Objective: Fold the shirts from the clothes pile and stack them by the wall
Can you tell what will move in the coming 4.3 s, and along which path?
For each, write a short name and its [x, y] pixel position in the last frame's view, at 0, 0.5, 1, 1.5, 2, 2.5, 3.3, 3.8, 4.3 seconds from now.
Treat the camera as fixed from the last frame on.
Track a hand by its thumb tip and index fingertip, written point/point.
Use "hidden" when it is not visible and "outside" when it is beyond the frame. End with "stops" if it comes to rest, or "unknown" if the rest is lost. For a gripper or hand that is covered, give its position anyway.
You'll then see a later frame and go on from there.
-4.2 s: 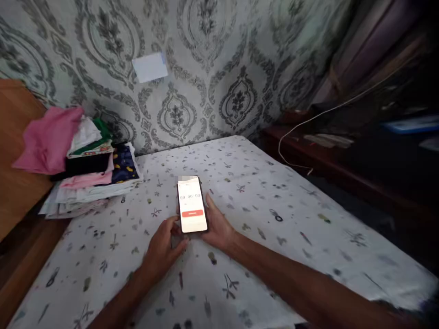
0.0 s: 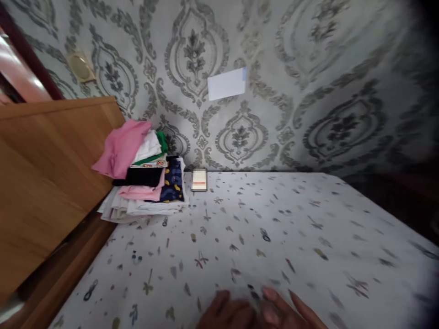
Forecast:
pink smiley T-shirt: [122, 147] [122, 147] [93, 143] outside [190, 323] outside outside outside outside
left hand: outside/[253, 322] [174, 225]/[178, 213] [51, 133]/[58, 133] outside [172, 321]/[181, 286] outside [149, 323]/[141, 325] outside outside

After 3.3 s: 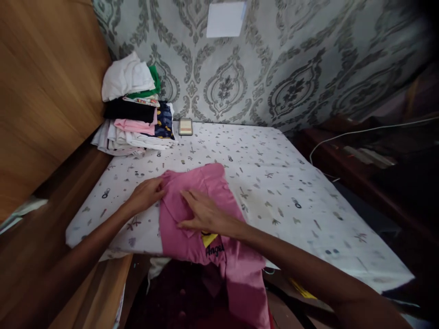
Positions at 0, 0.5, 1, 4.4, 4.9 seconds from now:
pink smiley T-shirt: [202, 219] [221, 208] [235, 213] [249, 185] [247, 182]
left hand: [169, 191]/[163, 193] [205, 222]/[204, 215] [201, 241]/[198, 239] unknown
right hand: [178, 226]/[177, 192] [275, 168]/[277, 168] [308, 182]/[305, 180] [356, 237]/[346, 237] [424, 251]/[390, 245]

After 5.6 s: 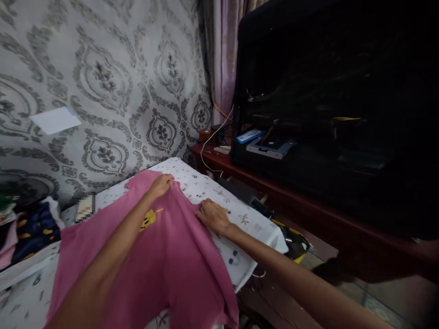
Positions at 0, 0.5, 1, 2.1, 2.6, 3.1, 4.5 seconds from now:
pink smiley T-shirt: [141, 251] [152, 240] [146, 250] stops
left hand: [171, 182]/[174, 182] [177, 177]/[181, 176] [184, 211]/[184, 199] [181, 279]/[188, 255] [104, 314]/[105, 285] [78, 251]/[84, 246] [115, 283]/[127, 263]
right hand: [199, 210]/[200, 211] [209, 199]/[208, 198] [213, 216]/[211, 207] [256, 295]/[264, 303] [170, 245]/[167, 232] outside [133, 240]/[132, 242]

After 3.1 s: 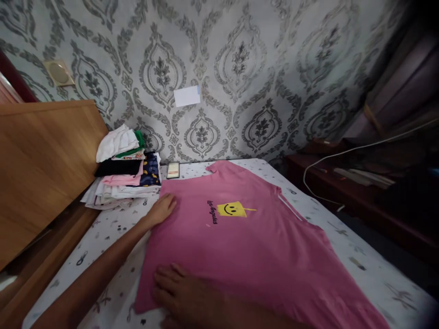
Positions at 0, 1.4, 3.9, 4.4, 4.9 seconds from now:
pink smiley T-shirt: [226, 238] [226, 238] [227, 226] [227, 229] [221, 238]
left hand: [175, 202]/[176, 200] [207, 248]/[215, 237] unknown
right hand: [160, 328]/[152, 294] [224, 221]/[219, 222] [283, 211]/[281, 214] [294, 214]/[287, 214] [270, 182]/[270, 185]

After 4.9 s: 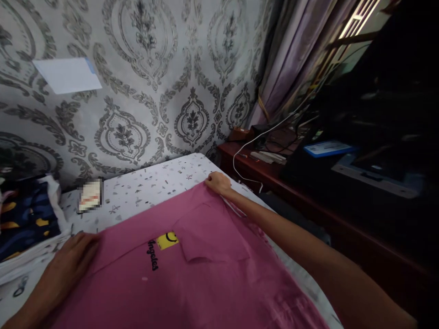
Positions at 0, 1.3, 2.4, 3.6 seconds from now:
pink smiley T-shirt: [171, 267] [179, 287] [173, 295] [177, 278]
right hand: [208, 180]/[209, 183] [196, 196]/[193, 187] [205, 230]/[198, 219] [201, 192]/[204, 184]

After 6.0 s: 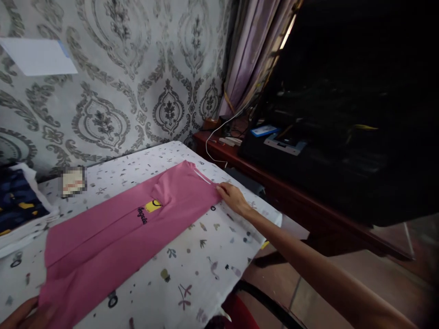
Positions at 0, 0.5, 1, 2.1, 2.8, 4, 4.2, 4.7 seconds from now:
pink smiley T-shirt: [137, 227] [136, 229] [141, 221] [144, 217] [146, 214] [156, 215] stops
right hand: [217, 186]/[216, 191] [219, 190]/[221, 194] [223, 189]/[221, 192] [242, 177]/[232, 183] [226, 189]/[223, 192] [156, 189]/[153, 182] [155, 189]/[152, 182] [148, 201]/[147, 195]

